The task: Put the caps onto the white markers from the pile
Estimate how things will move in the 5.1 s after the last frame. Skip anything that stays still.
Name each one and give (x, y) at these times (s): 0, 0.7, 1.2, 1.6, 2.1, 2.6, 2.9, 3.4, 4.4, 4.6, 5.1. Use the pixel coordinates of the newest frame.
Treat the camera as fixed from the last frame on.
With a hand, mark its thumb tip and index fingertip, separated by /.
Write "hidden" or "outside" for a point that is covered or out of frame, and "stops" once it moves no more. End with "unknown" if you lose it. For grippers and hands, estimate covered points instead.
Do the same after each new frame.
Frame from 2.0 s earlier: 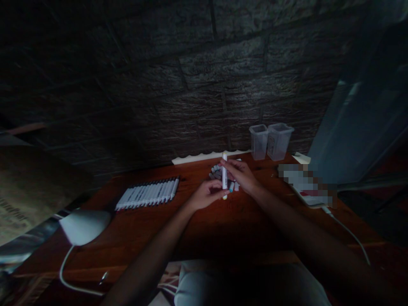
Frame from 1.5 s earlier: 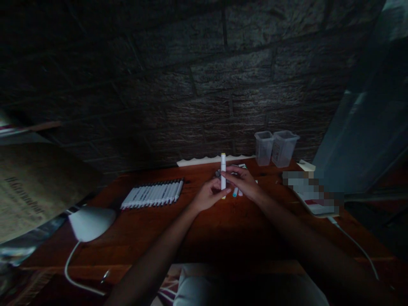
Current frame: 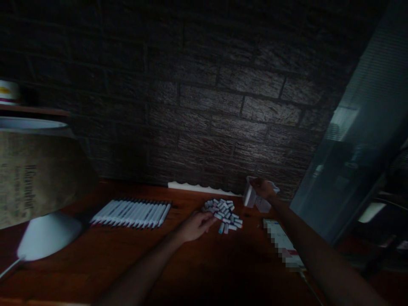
white dual-tip marker: (164, 214) (164, 214) (164, 214) (164, 214) (171, 219) (177, 224) (181, 227) (191, 224) (208, 208) (206, 206) (203, 203)
left hand: (216, 219)/(211, 229) (216, 220)/(211, 228) (216, 220)/(213, 227) (212, 217)/(211, 221) (180, 209)/(182, 204) (183, 209)/(187, 201) (194, 214)/(190, 208) (201, 216)/(193, 222) (209, 208)/(207, 209) (207, 203)/(206, 206) (203, 198)/(201, 203)
right hand: (252, 182)/(250, 185) (252, 188)/(248, 183) (255, 189)/(249, 185) (242, 192)/(241, 188) (234, 208)/(230, 206) (231, 210)/(227, 210) (227, 216)/(224, 216) (223, 218)/(222, 218) (225, 219)/(224, 221) stops

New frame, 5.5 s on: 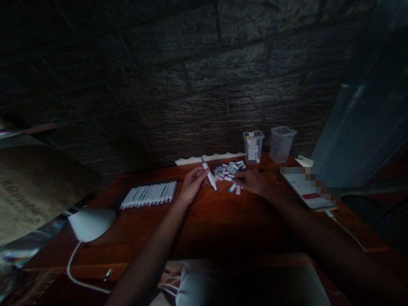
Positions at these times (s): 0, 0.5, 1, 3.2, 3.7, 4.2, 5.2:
white dual-tip marker: (209, 173) (217, 190) (210, 220) (166, 304) (165, 302) outside (209, 168)
left hand: (209, 171)/(209, 172) (221, 185)/(221, 185) (225, 199)/(227, 192) (178, 294)/(179, 299) (178, 295)/(181, 297) outside (215, 175)/(217, 173)

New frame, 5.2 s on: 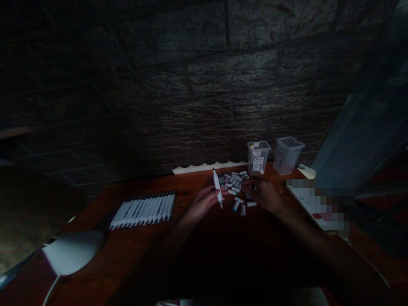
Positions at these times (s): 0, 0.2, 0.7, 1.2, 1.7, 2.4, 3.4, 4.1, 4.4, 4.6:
white dual-tip marker: (217, 188) (219, 186) (217, 191) (212, 190) (217, 192) (232, 207) (214, 187) (214, 189) stops
white cap with teal end: (236, 206) (236, 206) (236, 206) (236, 206) (236, 206) (236, 206) (237, 207) (239, 200) (236, 196) (234, 200)
left hand: (221, 192)/(223, 189) (222, 192)/(223, 186) (220, 193)/(218, 188) (216, 192)/(213, 188) (222, 197)/(219, 191) (235, 216)/(232, 208) (216, 188)/(219, 185) (214, 188)/(216, 184) (213, 189)/(213, 189) (214, 189)/(214, 189)
right hand: (246, 188)/(242, 188) (241, 185)/(237, 187) (248, 190)/(243, 191) (246, 201)/(241, 200) (246, 201)/(242, 201) (238, 205)/(235, 203) (238, 211)/(231, 207) (238, 197)/(232, 188) (236, 204)/(231, 193) (235, 206)/(230, 200)

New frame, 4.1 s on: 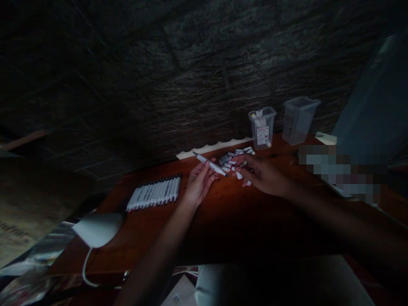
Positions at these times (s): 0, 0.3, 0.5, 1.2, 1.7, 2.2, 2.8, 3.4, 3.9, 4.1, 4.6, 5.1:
white dual-tip marker: (210, 165) (208, 165) (208, 167) (213, 171) (212, 171) (217, 178) (234, 203) (228, 188) (232, 191) (226, 185) (222, 183) (204, 178)
white cap with teal end: (238, 174) (234, 170) (233, 174) (231, 181) (233, 180) (234, 180) (236, 177) (239, 164) (235, 168) (231, 170) (225, 168) (197, 166)
left hand: (209, 163)/(214, 161) (209, 164)/(210, 166) (209, 164)/(211, 165) (213, 167)/(216, 166) (213, 170)/(217, 166) (218, 178)/(221, 176) (239, 212)/(237, 208) (236, 193)/(238, 190) (238, 198)/(241, 193) (233, 192)/(238, 183) (224, 173)/(233, 179) (187, 157)/(201, 179)
right hand: (237, 170)/(230, 163) (234, 178)/(229, 167) (234, 180)/(228, 174) (233, 188)/(225, 180) (234, 188)/(229, 180) (235, 184)/(232, 178) (237, 181)/(235, 175) (238, 171)/(238, 163) (237, 171)/(232, 163) (238, 171)/(228, 164) (236, 174)/(226, 162) (244, 164)/(238, 164)

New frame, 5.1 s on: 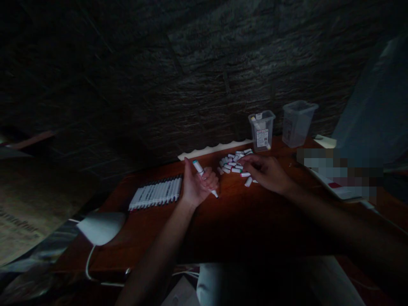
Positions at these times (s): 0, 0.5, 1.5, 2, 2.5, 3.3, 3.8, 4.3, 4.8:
white dual-tip marker: (205, 178) (198, 178) (212, 165) (214, 168) (213, 167) (210, 163) (221, 168) (230, 167) (250, 162)
white cap with teal end: (198, 167) (188, 168) (198, 161) (201, 163) (199, 162) (194, 163) (206, 174) (216, 178) (247, 182)
white cap with teal end: hidden hidden hidden hidden hidden (232, 164) (236, 161) (243, 155) (254, 142)
left hand: (188, 157)/(202, 179) (180, 160)/(194, 176) (210, 163)/(209, 160) (212, 165)/(212, 164) (210, 164)/(210, 163) (205, 162)/(205, 161) (220, 173)/(219, 168) (228, 178)/(227, 169) (211, 168)/(219, 168)
right hand: (244, 165)/(238, 164) (252, 159)/(247, 157) (244, 163)/(241, 164) (243, 165)/(240, 166) (241, 165)/(240, 166) (232, 167)/(229, 162) (236, 157)/(235, 155) (231, 160)/(231, 163) (261, 128)/(253, 152)

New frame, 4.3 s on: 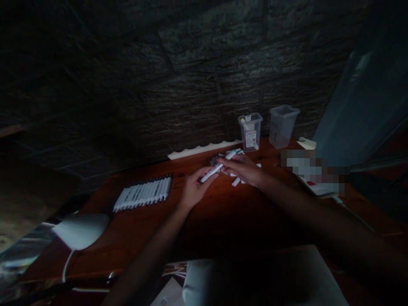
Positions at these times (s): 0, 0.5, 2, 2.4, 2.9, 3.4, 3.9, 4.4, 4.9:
white dual-tip marker: (219, 167) (237, 162) (219, 164) (218, 164) (218, 167) (235, 157) (247, 162) (230, 164) (198, 157)
white cap with teal end: (205, 178) (234, 181) (209, 176) (209, 177) (209, 180) (231, 175) (239, 180) (225, 175) (204, 173)
white cap with teal end: (231, 156) (241, 144) (229, 152) (228, 153) (228, 155) (240, 137) (255, 143) (236, 151) (192, 141)
left hand: (217, 178)/(216, 169) (200, 168)/(209, 168) (217, 174)/(219, 171) (212, 171)/(218, 175) (210, 169)/(220, 176) (207, 166)/(221, 173) (206, 167)/(216, 172) (225, 184)/(225, 183) (204, 166)/(206, 164)
right hand: (220, 161)/(220, 163) (248, 130)/(241, 152) (231, 144)/(232, 153) (230, 148)/(229, 146) (224, 160)/(220, 154) (233, 141)/(235, 146) (257, 129)/(254, 150) (238, 137)/(233, 157) (236, 149)/(230, 148)

